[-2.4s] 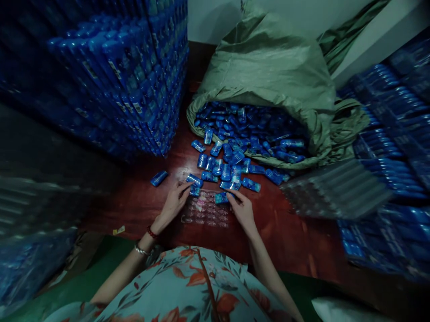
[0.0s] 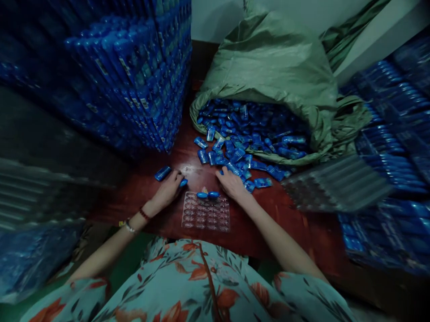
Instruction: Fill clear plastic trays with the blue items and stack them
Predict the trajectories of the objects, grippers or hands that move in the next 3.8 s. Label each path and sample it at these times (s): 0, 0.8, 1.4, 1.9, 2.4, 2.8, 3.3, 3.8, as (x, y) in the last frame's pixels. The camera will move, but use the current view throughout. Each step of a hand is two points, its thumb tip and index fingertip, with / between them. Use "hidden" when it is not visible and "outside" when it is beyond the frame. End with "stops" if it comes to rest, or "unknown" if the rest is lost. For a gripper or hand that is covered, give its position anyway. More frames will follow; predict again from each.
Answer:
small blue packet: (183, 182) hidden hidden hidden (199, 200) stops
small blue packet: (222, 173) (239, 180) (211, 203) (207, 203) (211, 199) stops
small blue packet: (163, 173) (163, 173) (163, 173) (163, 173) (163, 173) (171, 181) (194, 208) hidden
small blue packet: hidden hidden (245, 187) (245, 187) (245, 187) (237, 192) (217, 206) hidden
left hand: (181, 184)/(185, 179) (189, 204)/(200, 196) (193, 203)/(203, 198) (199, 206)/(203, 205) (174, 186)/(173, 179) (167, 184)/(168, 182) (186, 213)/(195, 204) (198, 214)/(206, 211)
right hand: (223, 179)/(216, 174) (236, 184)/(234, 175) (215, 208)/(204, 202) (213, 207)/(202, 201) (230, 196)/(227, 188) (234, 194)/(237, 186) (225, 211)/(217, 202) (212, 211)/(205, 208)

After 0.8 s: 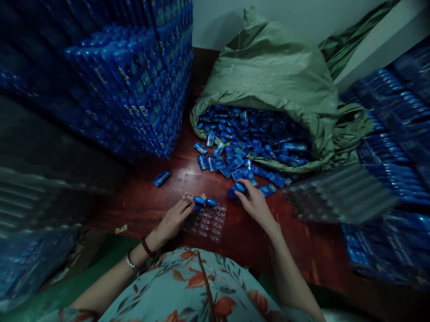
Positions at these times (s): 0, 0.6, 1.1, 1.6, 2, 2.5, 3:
small blue packet: (239, 188) (210, 211) (206, 211) (210, 207) stops
small blue packet: (161, 179) (161, 179) (161, 179) (161, 179) (170, 187) (193, 216) hidden
small blue packet: hidden (245, 196) (245, 196) (245, 196) (237, 200) (215, 215) hidden
left hand: (188, 212)/(199, 204) (191, 211)/(201, 206) (198, 214)/(201, 212) (173, 193)/(172, 186) (166, 190)/(167, 188) (184, 222)/(193, 212) (196, 222)/(204, 219)
right hand: (236, 192)/(234, 183) (214, 217)/(203, 210) (212, 215)/(201, 209) (230, 204)/(227, 195) (234, 201)/(237, 193) (224, 220)/(216, 211) (210, 220)/(204, 216)

